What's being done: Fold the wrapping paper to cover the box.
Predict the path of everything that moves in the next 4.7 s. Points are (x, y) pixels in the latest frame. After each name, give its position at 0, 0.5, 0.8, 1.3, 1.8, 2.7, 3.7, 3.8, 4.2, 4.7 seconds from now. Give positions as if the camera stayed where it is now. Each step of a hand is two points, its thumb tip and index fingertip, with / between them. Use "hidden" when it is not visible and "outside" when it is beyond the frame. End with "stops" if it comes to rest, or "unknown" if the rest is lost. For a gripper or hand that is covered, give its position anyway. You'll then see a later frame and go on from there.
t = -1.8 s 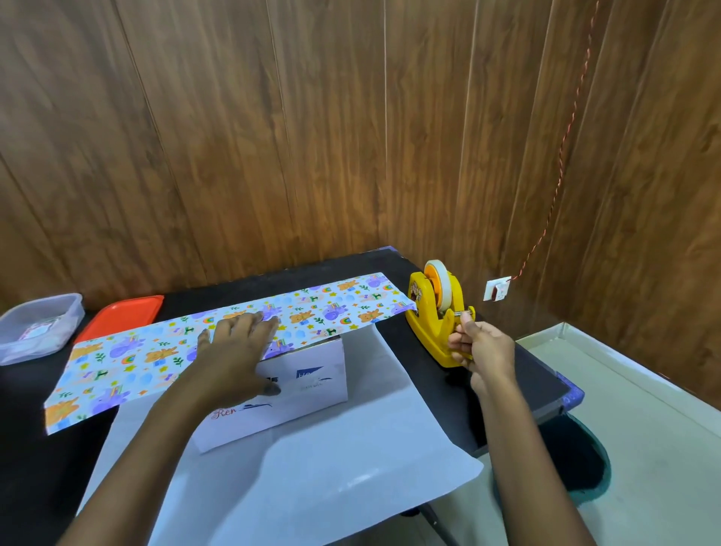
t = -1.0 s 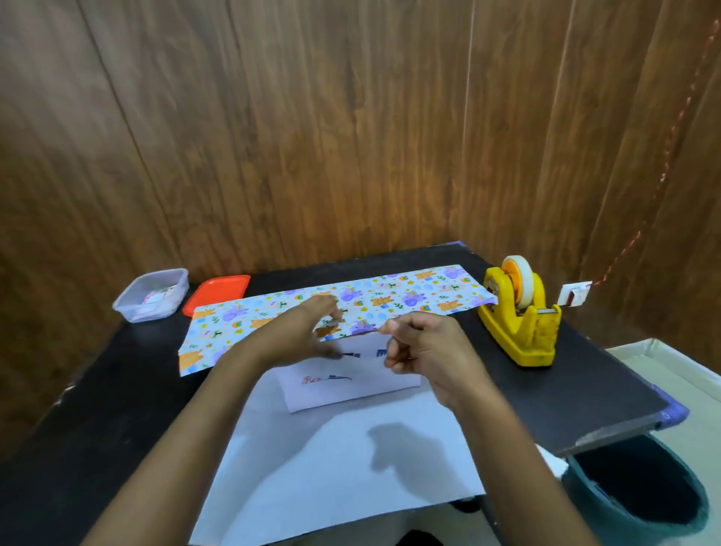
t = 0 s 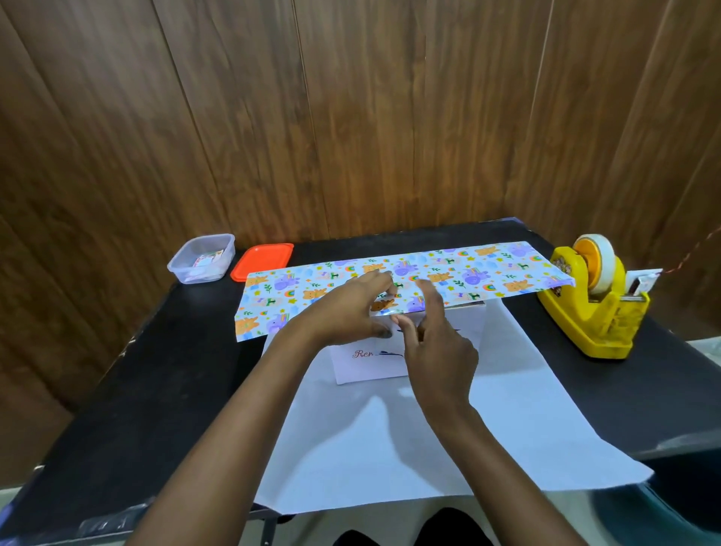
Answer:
animal-print wrapping paper: (403, 281) (407, 280) (409, 280) (392, 272) stops
left hand: (395, 326)/(398, 282) (394, 327)/(397, 288) (392, 329)/(396, 291) (418, 313)/(440, 284) stops
right hand: (400, 302)/(420, 271) (396, 326)/(396, 304) (404, 332)/(393, 297) (602, 273)/(604, 271) (618, 276)/(622, 291) (623, 295)/(622, 317) (639, 297)/(633, 320) (638, 296)/(631, 318) (624, 301)/(614, 315) (630, 294)/(622, 318)

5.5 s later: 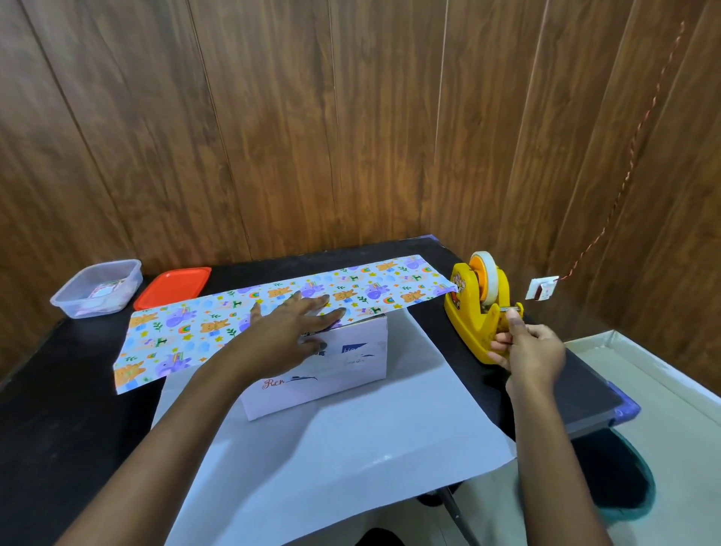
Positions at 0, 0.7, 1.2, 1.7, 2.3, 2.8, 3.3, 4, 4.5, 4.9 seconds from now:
animal-print wrapping paper: (293, 295) (293, 296) (299, 293) (301, 295) (306, 294) (307, 297) (297, 306) (295, 310) (302, 353) (303, 351)
left hand: (325, 338)/(343, 304) (325, 338)/(345, 304) (325, 340)/(348, 305) (324, 341)/(348, 306) (325, 339)/(340, 300) (326, 340)/(339, 301) (241, 354)/(249, 308) (259, 346)/(278, 319) (278, 359)/(278, 341) (263, 343)/(259, 347)
right hand: (513, 308)/(507, 325) (504, 322)/(494, 337) (362, 303)/(370, 323) (354, 305)/(364, 328) (353, 338)/(346, 317) (353, 329)/(340, 306) (349, 326)/(337, 303) (350, 480)/(338, 461) (315, 320)/(321, 332) (352, 327)/(373, 318)

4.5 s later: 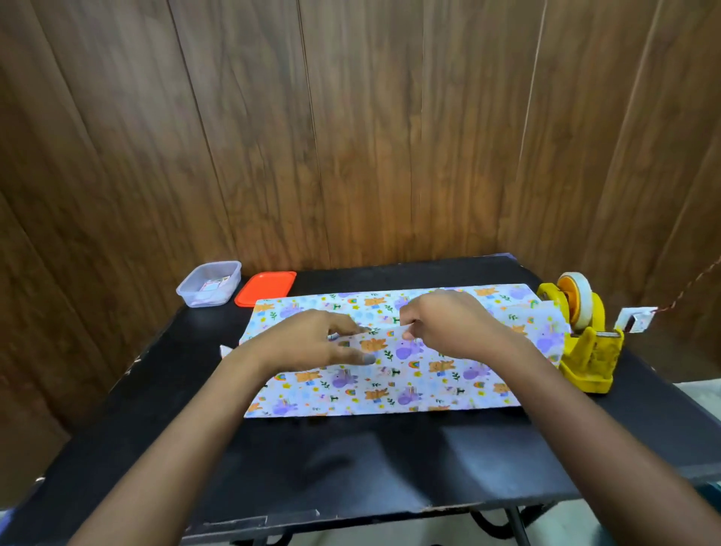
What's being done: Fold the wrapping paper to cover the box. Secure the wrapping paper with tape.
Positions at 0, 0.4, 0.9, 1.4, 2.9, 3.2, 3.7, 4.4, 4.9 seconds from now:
animal-print wrapping paper: (394, 351) (395, 350) (396, 343) (385, 359) (381, 359) (381, 360) (378, 357) (375, 358) (387, 356)
left hand: (376, 354)/(371, 339) (359, 339)/(358, 342) (383, 302)/(370, 278) (344, 330)/(317, 350) (352, 304)/(363, 285) (361, 306)/(359, 287) (364, 313)/(359, 291) (358, 308)/(357, 289) (417, 360)/(398, 301)
right hand: (406, 323)/(411, 335) (440, 333)/(463, 326) (441, 329)/(462, 325) (378, 295)/(402, 297) (416, 292)/(403, 290) (396, 313)/(408, 304) (410, 366)/(399, 296) (387, 317)/(386, 292) (391, 287)/(394, 299)

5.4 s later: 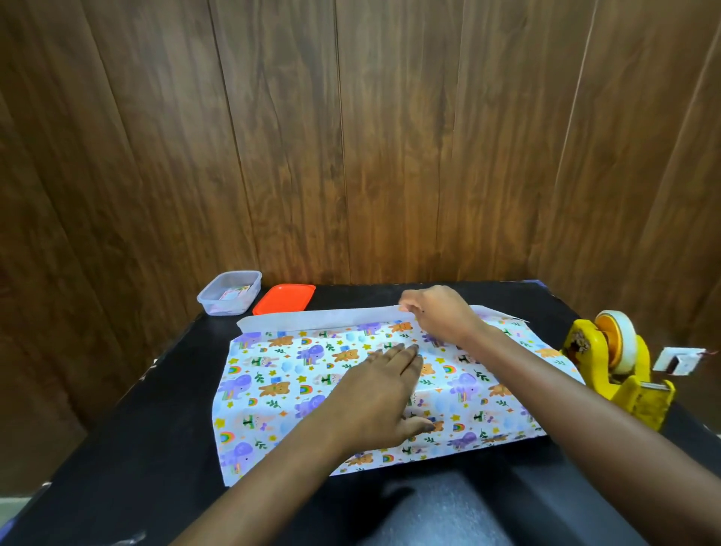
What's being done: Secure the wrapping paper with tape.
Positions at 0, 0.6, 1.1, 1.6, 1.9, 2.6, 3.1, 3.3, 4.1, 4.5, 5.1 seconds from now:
left hand: (438, 413)/(430, 341) (417, 393)/(425, 349) (403, 355)/(377, 306) (395, 345)/(388, 319) (393, 345)/(388, 321) (394, 347)/(390, 321) (392, 344)/(388, 319) (392, 345)/(389, 319) (396, 345)/(390, 318) (396, 360)/(386, 324) (396, 359)/(387, 325)
right hand: (415, 301)/(402, 302) (410, 297)/(405, 304) (421, 318)/(404, 313) (443, 327)/(427, 334) (611, 326)/(602, 333) (634, 349)/(654, 360) (646, 377)/(651, 399) (653, 380)/(649, 399) (646, 387)/(636, 394) (423, 330)/(423, 343) (398, 324)/(396, 339)

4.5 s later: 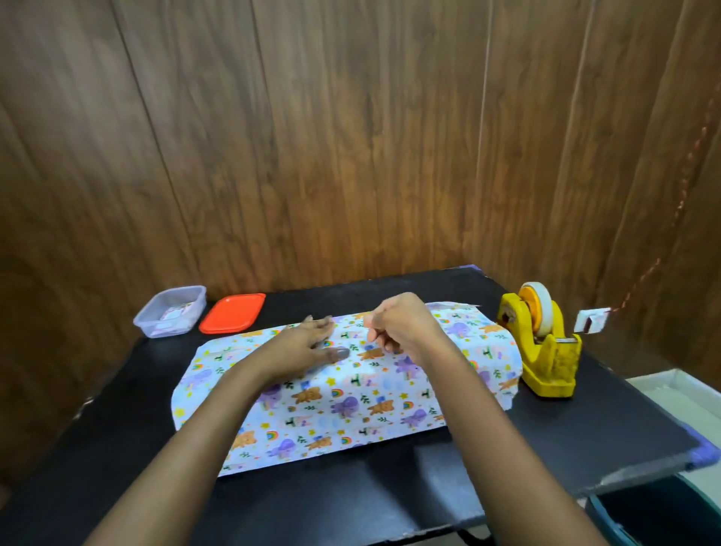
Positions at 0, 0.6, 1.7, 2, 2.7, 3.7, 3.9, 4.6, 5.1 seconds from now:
left hand: (348, 351)/(336, 319) (347, 350)/(337, 320) (348, 342)/(330, 327) (368, 334)/(335, 319) (368, 337)/(337, 321) (370, 332)/(366, 309) (391, 330)/(377, 315) (408, 323)/(407, 308) (399, 326)/(388, 312)
right hand: (370, 320)/(370, 331) (347, 318)/(346, 332) (385, 317)/(380, 329) (556, 319)/(571, 324) (556, 331)/(554, 331) (565, 337)/(554, 349) (563, 338)/(554, 346) (421, 309)/(420, 296) (402, 314)/(403, 324)

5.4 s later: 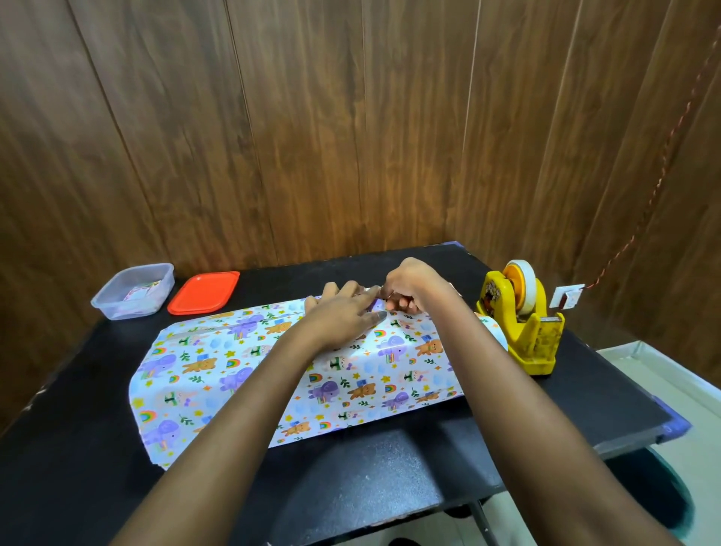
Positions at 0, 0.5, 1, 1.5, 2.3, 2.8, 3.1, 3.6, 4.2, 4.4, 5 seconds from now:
left hand: (385, 307)/(379, 280) (388, 308)/(370, 293) (387, 308)/(370, 291) stops
right hand: (388, 296)/(390, 306) (388, 299)/(404, 309) (392, 302)/(401, 280) (544, 303)/(565, 315) (544, 314)/(539, 328) (551, 318)/(541, 326) stops

